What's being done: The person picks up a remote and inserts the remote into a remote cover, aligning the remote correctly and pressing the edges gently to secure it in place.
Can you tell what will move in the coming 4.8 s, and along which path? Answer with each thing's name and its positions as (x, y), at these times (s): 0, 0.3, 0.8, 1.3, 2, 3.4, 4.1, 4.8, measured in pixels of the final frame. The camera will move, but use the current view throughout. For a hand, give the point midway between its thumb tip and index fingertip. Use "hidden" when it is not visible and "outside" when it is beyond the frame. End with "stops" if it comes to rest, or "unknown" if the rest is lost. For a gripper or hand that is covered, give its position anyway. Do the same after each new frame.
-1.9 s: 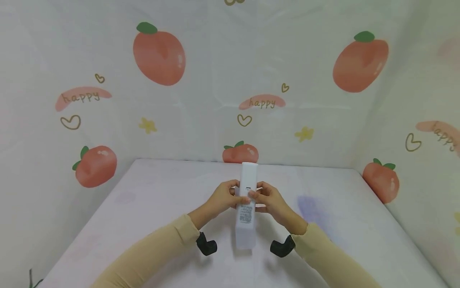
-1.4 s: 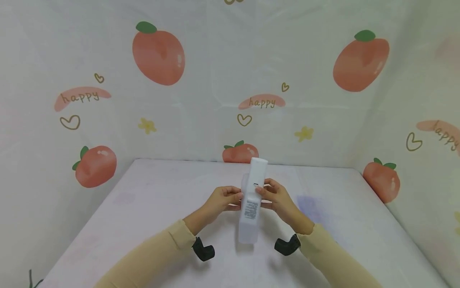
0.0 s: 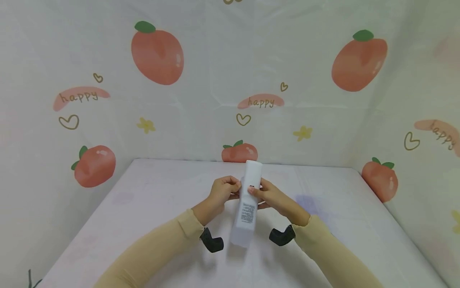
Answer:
white remote control: (249, 195) (250, 191) (251, 191) (252, 191) (244, 185) (243, 190) (243, 192) (251, 191)
translucent silicone remote cover: (245, 213) (245, 208) (247, 208) (249, 207) (246, 203) (243, 207) (243, 206) (247, 205)
right hand: (245, 187) (246, 183) (249, 184) (250, 183) (254, 182) (254, 187) (247, 188) (253, 187)

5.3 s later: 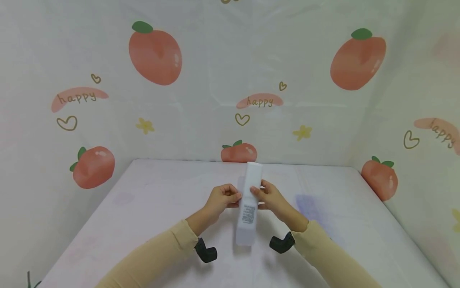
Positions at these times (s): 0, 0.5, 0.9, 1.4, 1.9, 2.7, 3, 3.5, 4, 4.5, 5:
white remote control: (250, 196) (250, 197) (248, 200) (250, 200) (249, 199) (246, 197) (241, 193) (239, 197) (238, 195) (240, 199) (240, 200)
translucent silicone remote cover: (248, 210) (247, 211) (246, 213) (246, 213) (248, 211) (247, 209) (242, 205) (239, 209) stops
left hand: (239, 197) (239, 190) (238, 188) (240, 191) (240, 191) (244, 192) (238, 187) (240, 188) (239, 189) (240, 192) (240, 194)
right hand: (249, 187) (247, 187) (245, 190) (247, 192) (248, 190) (244, 187) (248, 184) (246, 202) (246, 191) (247, 185) (243, 191)

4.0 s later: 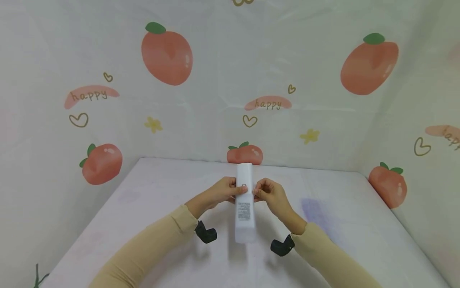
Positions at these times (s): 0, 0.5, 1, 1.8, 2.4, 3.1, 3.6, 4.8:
white remote control: (244, 196) (246, 200) (246, 201) (252, 200) (252, 200) (251, 204) (255, 201) (248, 198)
left hand: (245, 190) (247, 194) (246, 195) (243, 199) (243, 194) (242, 189) (245, 185) (242, 190)

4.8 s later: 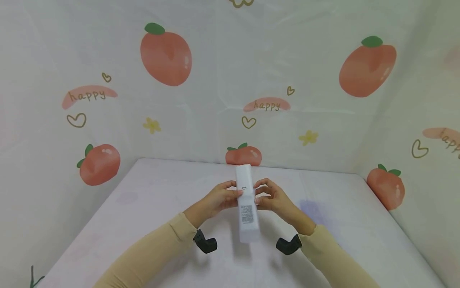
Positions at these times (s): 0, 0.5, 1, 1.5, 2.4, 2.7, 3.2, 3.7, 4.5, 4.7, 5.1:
left hand: (241, 191) (244, 191) (243, 193) (245, 192) (245, 190) (240, 181) (240, 200) (237, 195) (238, 191) stops
right hand: (252, 196) (250, 200) (249, 198) (252, 187) (249, 192) (251, 195) (249, 191) (246, 191) (245, 194) (245, 194) (247, 190)

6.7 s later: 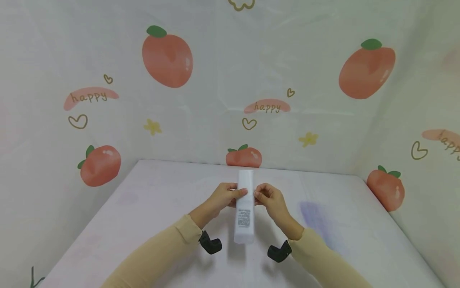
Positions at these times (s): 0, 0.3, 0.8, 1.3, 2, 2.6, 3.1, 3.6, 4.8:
white remote control: (245, 204) (246, 206) (243, 203) (247, 199) (252, 198) (254, 203) (255, 203) (254, 201) (249, 202)
translucent silicone remote cover: (245, 208) (245, 209) (244, 207) (247, 202) (251, 201) (253, 206) (254, 206) (253, 204) (249, 204)
left hand: (245, 191) (246, 192) (243, 191) (239, 182) (243, 199) (243, 202) (244, 198) (244, 192) (244, 188)

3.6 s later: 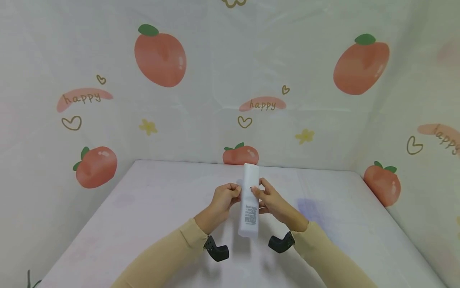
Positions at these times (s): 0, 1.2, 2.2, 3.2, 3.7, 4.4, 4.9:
white remote control: (250, 199) (245, 200) (244, 202) (243, 200) (240, 204) (242, 198) (242, 198)
translucent silicone remote cover: (249, 202) (245, 203) (244, 204) (243, 202) (240, 205) (242, 200) (242, 200)
left hand: (240, 191) (240, 186) (242, 189) (242, 187) (240, 190) (239, 185) (227, 177)
right hand: (250, 188) (250, 186) (252, 199) (251, 188) (249, 189) (244, 186) (243, 187)

